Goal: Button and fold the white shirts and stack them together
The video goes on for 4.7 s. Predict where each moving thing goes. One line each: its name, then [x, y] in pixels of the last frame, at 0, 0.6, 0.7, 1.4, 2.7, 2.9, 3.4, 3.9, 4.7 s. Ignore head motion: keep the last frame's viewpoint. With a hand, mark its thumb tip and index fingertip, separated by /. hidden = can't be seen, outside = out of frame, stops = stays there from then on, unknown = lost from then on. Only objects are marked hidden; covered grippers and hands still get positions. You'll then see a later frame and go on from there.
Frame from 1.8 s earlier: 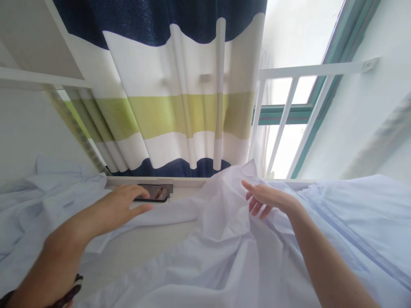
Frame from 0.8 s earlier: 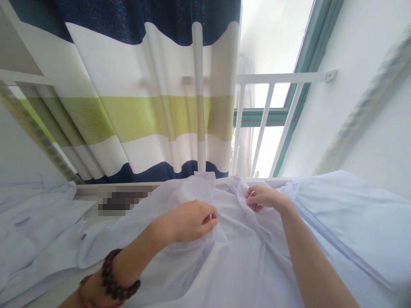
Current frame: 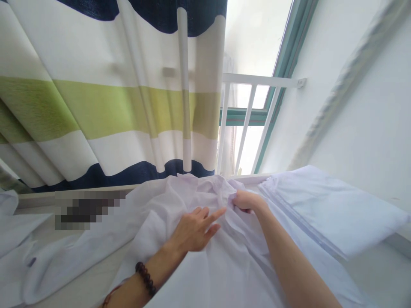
white button-up shirt: [218, 244] [223, 248] [222, 249] [197, 245] [188, 245] [187, 235] [189, 237] [186, 260] [195, 264]
left hand: [216, 224]/[220, 211] [212, 222]/[215, 209] [211, 223]/[213, 211] [177, 219]/[181, 216] [180, 205]/[181, 206] [180, 204]/[179, 211] [184, 210]/[186, 212] [173, 211]/[172, 219] [188, 227]/[188, 231]
right hand: [233, 205]/[231, 207] [264, 204]/[262, 203] [277, 180]/[274, 179] [204, 196]/[211, 207] [190, 210]/[198, 213] [197, 196]/[206, 202] [195, 197]/[199, 200] [204, 207]/[202, 220] [197, 224]/[191, 218]

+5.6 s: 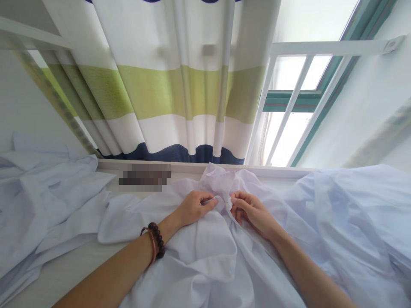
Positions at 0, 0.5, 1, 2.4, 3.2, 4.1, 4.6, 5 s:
left hand: [218, 200]/[214, 209] [220, 202]/[218, 204] [219, 203]/[216, 207] [222, 209]/[213, 217] [220, 211]/[212, 218] [221, 204]/[217, 207] [219, 215]/[219, 209] [220, 213]/[218, 210]
right hand: [229, 198]/[231, 204] [225, 204]/[233, 210] [224, 206]/[230, 213] [223, 204]/[225, 205] [223, 206]/[223, 206] [223, 204]/[227, 205] [223, 204]/[226, 205] [222, 207]/[223, 207]

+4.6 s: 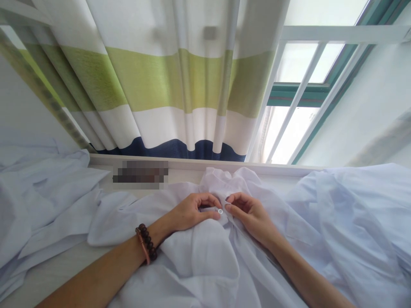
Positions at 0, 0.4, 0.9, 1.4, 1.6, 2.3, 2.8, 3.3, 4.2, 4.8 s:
left hand: [220, 217]/[220, 210] [222, 215]/[220, 211] [221, 214]/[220, 208] [222, 214]/[221, 210] [222, 217]/[221, 211] [221, 222]/[222, 211] [222, 220]/[220, 219] stops
right hand: [225, 206]/[227, 206] [223, 209]/[225, 208] [225, 210]/[222, 209] [225, 215]/[226, 216] [224, 216]/[227, 217] [223, 218]/[226, 218] [224, 217]/[228, 214] [228, 210]/[231, 209] [224, 219]/[227, 214] [225, 220]/[227, 215]

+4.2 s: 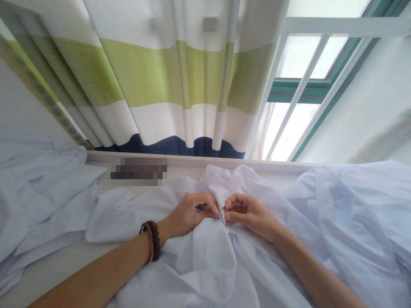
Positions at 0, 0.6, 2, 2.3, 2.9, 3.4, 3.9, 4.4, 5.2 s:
left hand: [220, 213]/[218, 217] [222, 215]/[218, 217] [214, 215]/[214, 219] [212, 213]/[214, 218] [213, 211]/[214, 217] [215, 213]/[213, 220] [216, 217]/[212, 220] [214, 212]/[209, 218] [204, 249]/[216, 215]
right hand: [223, 215]/[226, 211] [223, 216]/[225, 212] [218, 216]/[223, 214] [218, 214]/[222, 214] [219, 213]/[224, 221] [220, 212]/[229, 224] [221, 216]/[229, 226] [219, 211]/[227, 223] [236, 182]/[240, 194]

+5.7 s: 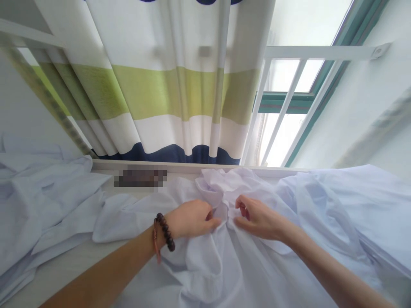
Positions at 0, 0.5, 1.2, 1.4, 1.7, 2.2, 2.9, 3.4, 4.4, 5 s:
white button-up shirt: [225, 240] [232, 251] [234, 263] [235, 265] [234, 255] [225, 240] [225, 245] [232, 246] stops
left hand: [221, 220]/[209, 227] [223, 216]/[213, 205] [205, 238]/[200, 242] [228, 228]/[222, 233] [228, 241]/[233, 235] [228, 233]/[223, 228] [226, 234]/[223, 230] [232, 231]/[229, 224] [231, 232]/[225, 229] [232, 241]/[226, 235]
right hand: [238, 218]/[240, 213] [258, 230]/[254, 226] [240, 235]/[244, 236] [233, 230]/[247, 236] [243, 223]/[239, 229] [227, 226]/[228, 223] [224, 225]/[225, 229] [227, 221]/[231, 228] [231, 224]/[231, 227] [230, 232]/[236, 230]

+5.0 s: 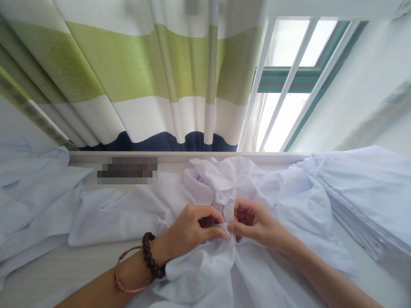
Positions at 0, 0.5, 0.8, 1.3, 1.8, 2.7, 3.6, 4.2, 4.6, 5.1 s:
left hand: [229, 237]/[222, 229] [228, 232]/[222, 225] [228, 237]/[221, 230] [230, 248]/[223, 241] [231, 246]/[222, 239] [226, 238]/[222, 235] [226, 230]/[223, 231] stops
right hand: [227, 228]/[233, 223] [229, 211]/[237, 216] [227, 224]/[234, 223] [226, 233]/[230, 231] [226, 233]/[228, 230] [227, 238]/[232, 231] [232, 223]/[232, 225] [229, 229]/[233, 223] [232, 222]/[230, 221] [230, 230]/[232, 226]

